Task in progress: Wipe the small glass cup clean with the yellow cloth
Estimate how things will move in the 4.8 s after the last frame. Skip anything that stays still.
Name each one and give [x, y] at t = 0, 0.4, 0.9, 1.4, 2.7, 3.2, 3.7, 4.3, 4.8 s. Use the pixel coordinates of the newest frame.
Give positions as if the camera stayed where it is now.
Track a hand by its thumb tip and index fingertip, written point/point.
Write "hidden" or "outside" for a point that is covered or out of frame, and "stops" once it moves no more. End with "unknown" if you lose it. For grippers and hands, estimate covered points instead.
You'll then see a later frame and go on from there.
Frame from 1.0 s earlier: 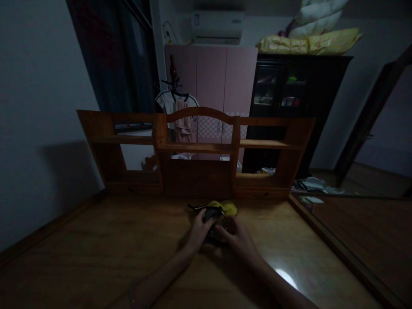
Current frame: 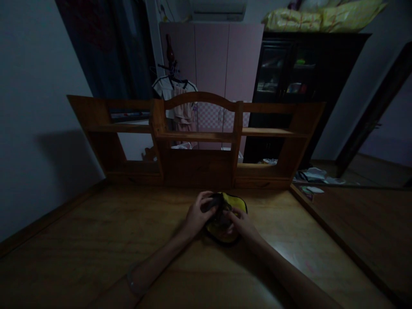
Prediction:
yellow cloth with dark edging: [227, 215] [226, 214] [224, 213] [220, 215] [211, 200] [210, 207] [209, 215] [249, 217] [238, 233]
small clear glass cup: [222, 225] [223, 223] [222, 224] [223, 220] [232, 215] [240, 221] [227, 221] [259, 197] [226, 215]
left hand: [218, 206]/[214, 193] [220, 211]/[223, 202] [215, 212]/[218, 210] [210, 198]/[215, 204] [207, 198]/[210, 195] unknown

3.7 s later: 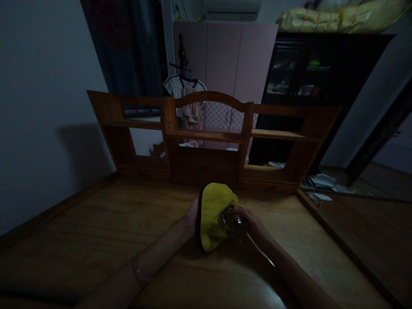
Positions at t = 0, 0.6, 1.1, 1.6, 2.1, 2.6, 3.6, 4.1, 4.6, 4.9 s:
yellow cloth with dark edging: [215, 213] [257, 218] [244, 233] [234, 243] [229, 243] [229, 245] [232, 249] stops
small clear glass cup: [233, 221] [268, 199] [231, 215] [235, 219] [228, 219] [228, 218] [232, 219] stops
left hand: [214, 193]/[229, 201] [233, 174]/[257, 178] unknown
right hand: [236, 207]/[231, 214] [266, 183]/[259, 195] [232, 202]/[227, 213] [233, 208]/[232, 214] [228, 213]/[225, 208] [229, 211]/[225, 206] [230, 213]/[225, 221] unknown

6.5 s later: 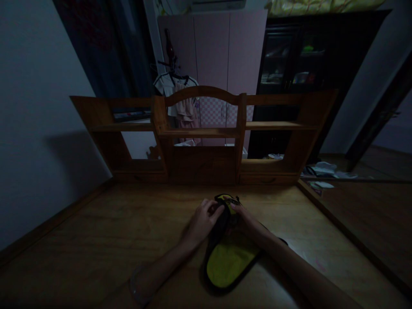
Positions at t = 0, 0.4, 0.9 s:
yellow cloth with dark edging: [230, 249] [231, 247] [231, 239]

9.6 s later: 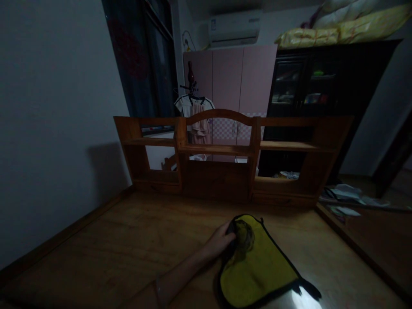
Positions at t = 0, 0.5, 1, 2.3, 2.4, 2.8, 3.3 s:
yellow cloth with dark edging: [255, 262] [257, 264] [250, 264] [248, 265] [247, 265] [246, 263] [244, 264]
left hand: [238, 238]/[243, 226] [237, 236]/[241, 228] [235, 238]/[241, 235] [232, 228]/[233, 229] [232, 226]/[234, 229] [232, 226]/[234, 227] [234, 226]/[237, 224]

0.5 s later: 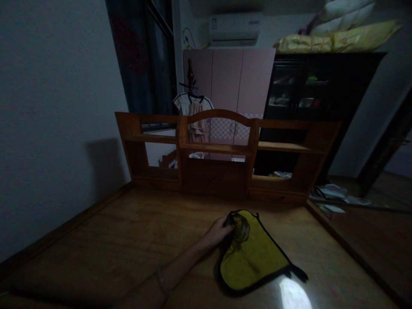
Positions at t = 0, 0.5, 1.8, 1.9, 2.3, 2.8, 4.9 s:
yellow cloth with dark edging: [252, 252] [246, 253] [245, 253] stops
left hand: [235, 228]/[238, 221] [233, 230]/[238, 227] [231, 221]/[232, 222] [231, 219]/[232, 221] [231, 219]/[232, 220] [232, 219]/[235, 217] [231, 223]/[231, 217]

